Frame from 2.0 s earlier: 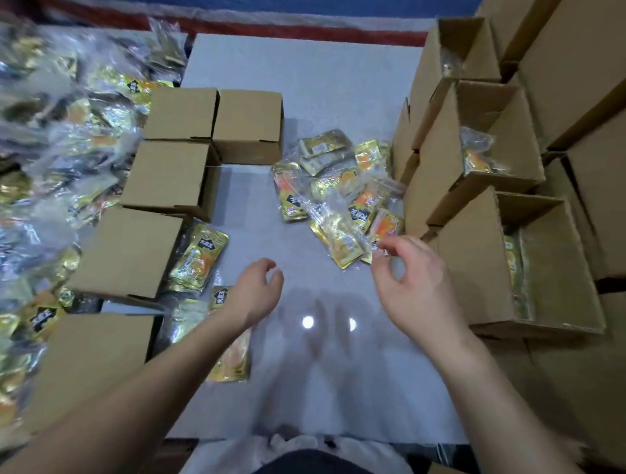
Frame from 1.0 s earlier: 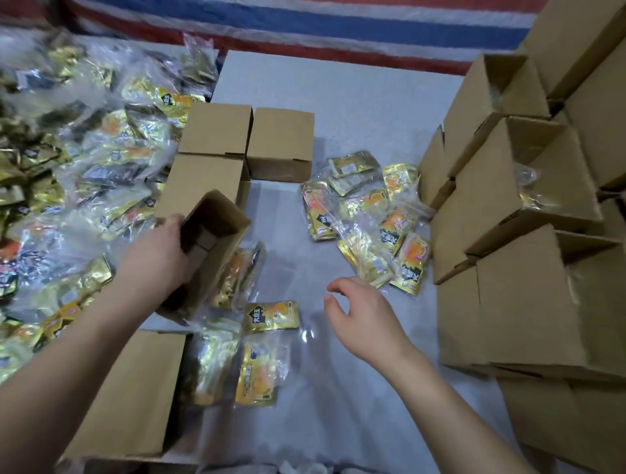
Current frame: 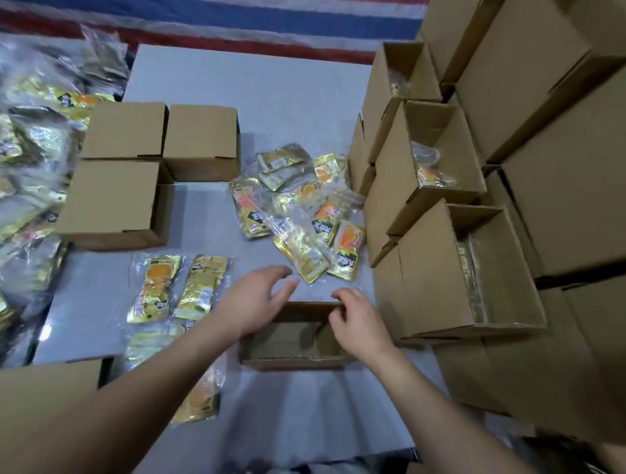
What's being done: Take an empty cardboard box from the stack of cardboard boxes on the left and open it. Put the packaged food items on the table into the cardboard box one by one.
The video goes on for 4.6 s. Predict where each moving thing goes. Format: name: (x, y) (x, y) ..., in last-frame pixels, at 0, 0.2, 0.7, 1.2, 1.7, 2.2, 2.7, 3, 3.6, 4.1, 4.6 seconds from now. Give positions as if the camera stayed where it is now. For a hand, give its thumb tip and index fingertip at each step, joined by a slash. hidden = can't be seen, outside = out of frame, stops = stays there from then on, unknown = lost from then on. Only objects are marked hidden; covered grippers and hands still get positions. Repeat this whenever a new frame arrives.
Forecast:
bagged bundle of gold snack packets: (178, 287) (182, 281) (205, 262) (272, 194) (335, 247) (354, 280) (279, 335) (278, 341) (284, 338) (289, 337) (296, 337)
clear bag of gold snack packets: (199, 321) (199, 321) (199, 321) (199, 321) (199, 321) (199, 321) (199, 321) (199, 321) (199, 321) (199, 321) (228, 321)
left hand: (294, 279)/(291, 275) (219, 269)/(193, 265) (222, 276)/(191, 262) (281, 185)/(293, 165) (305, 202)/(305, 191) (264, 253)/(263, 244) (262, 302)/(265, 314) (267, 306)/(269, 317) (267, 305)/(273, 311) (251, 295)/(255, 290) (243, 334)/(238, 299)
right hand: (335, 310)/(331, 299) (333, 297)/(336, 285) (332, 287)/(331, 284) (329, 168)/(273, 187) (352, 209)/(306, 207) (341, 288)/(332, 251) (288, 347)/(281, 330) (282, 355)/(279, 333) (286, 342)/(292, 360) (294, 338)/(294, 358) (324, 296)/(314, 304)

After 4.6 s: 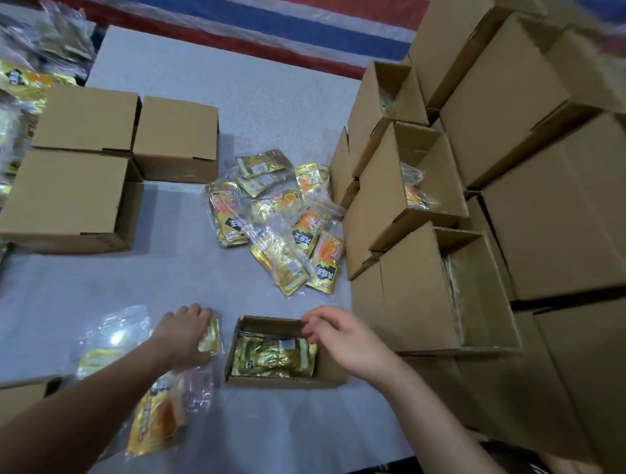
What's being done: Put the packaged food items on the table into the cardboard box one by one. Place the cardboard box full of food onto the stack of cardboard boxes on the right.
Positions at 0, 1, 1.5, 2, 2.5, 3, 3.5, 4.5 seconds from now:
small brown cardboard box: (286, 353) (286, 353) (288, 355) (283, 354) (288, 353) (279, 356) (281, 349) (322, 371)
clear bag of gold snack packets: (199, 337) (343, 247) (270, 352) (270, 354) (273, 353) (287, 351) stops
left hand: (214, 351)/(210, 312) (318, 197)/(338, 210) (248, 318)/(256, 325) (248, 317)/(256, 321) (249, 319)/(258, 324) (250, 317)/(257, 323) (257, 327)/(211, 304) (315, 382)/(309, 355)
right hand: (309, 315)/(298, 324) (333, 230)/(310, 228) (266, 370)/(265, 360) (281, 355)/(281, 349) (259, 345)/(257, 356) (300, 320)/(305, 331) (314, 325)/(306, 319) (344, 369)/(337, 366)

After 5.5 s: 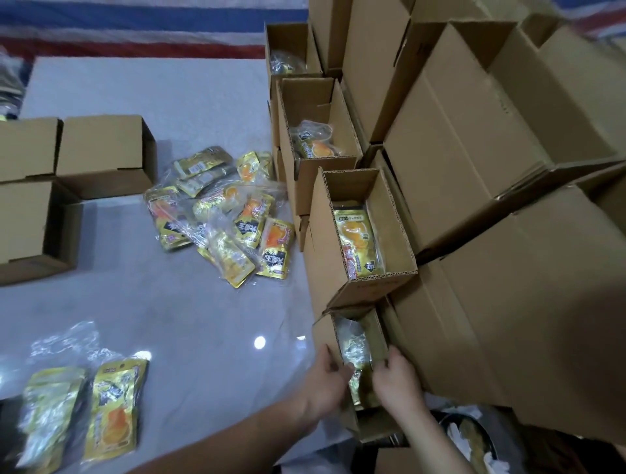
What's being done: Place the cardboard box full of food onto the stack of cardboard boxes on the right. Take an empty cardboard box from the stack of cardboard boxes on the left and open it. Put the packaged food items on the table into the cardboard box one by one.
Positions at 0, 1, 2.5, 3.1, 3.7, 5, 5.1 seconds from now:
small brown cardboard box: (354, 369) (335, 344) stops
small brown cardboard box: outside outside (189, 329) (178, 345) (178, 345) (225, 344) (226, 341)
clear bag of gold and orange snack packets: (115, 409) (115, 409) (115, 409) (111, 410) (82, 345) (210, 349) (208, 349)
left hand: (350, 360)/(348, 349) (77, 338)/(65, 334) (169, 296)/(172, 296) (120, 372)/(102, 385) (107, 363)/(54, 314) (173, 332)/(181, 309) (173, 331)/(182, 309)
right hand: (381, 363)/(377, 356) (189, 301)/(188, 295) (255, 291)/(247, 285) (240, 304)/(252, 279) (175, 305)/(179, 288) (194, 371)/(204, 346) (202, 350)/(209, 348)

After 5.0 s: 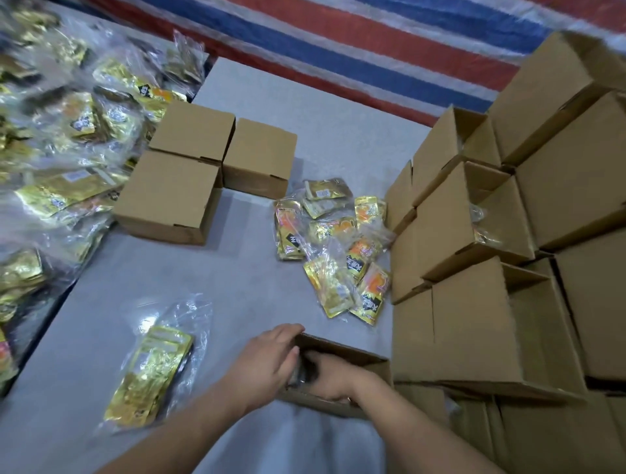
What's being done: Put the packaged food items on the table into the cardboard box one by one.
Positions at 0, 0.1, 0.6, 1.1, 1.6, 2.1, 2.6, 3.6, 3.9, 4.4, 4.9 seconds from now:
small brown cardboard box: (333, 376) (333, 374) (334, 371) (330, 375) (330, 375) (330, 375) (330, 375) (336, 376) (338, 375) (334, 365) (316, 346)
clear bag of gold and orange snack packets: (305, 371) (309, 372) (309, 372) (329, 377) (329, 377) (329, 377) (329, 377) hidden hidden hidden hidden
loose clear bag of gold packets: (152, 374) (152, 374) (152, 374) (156, 360) (194, 333) (435, 300) (484, 322) (336, 372) (337, 370) (356, 365) (356, 365)
left hand: (296, 346)/(301, 325) (298, 346)/(303, 326) (297, 342)/(299, 317) (183, 376)/(147, 349) (208, 334)/(193, 300) (395, 261)/(376, 234) (354, 271)/(356, 272) (305, 333)/(312, 339) (303, 332)/(308, 340) (303, 322)/(310, 323) (314, 343)/(306, 343)
right hand: (292, 389)/(296, 364) (307, 372)/(308, 370) (315, 361)/(312, 371) (341, 336)/(343, 339) (352, 318)/(344, 325) (392, 248)/(339, 247) (408, 291)/(393, 270) (313, 370)/(322, 375) (304, 367)/(298, 361) (361, 334)/(355, 316) (351, 345)/(349, 337)

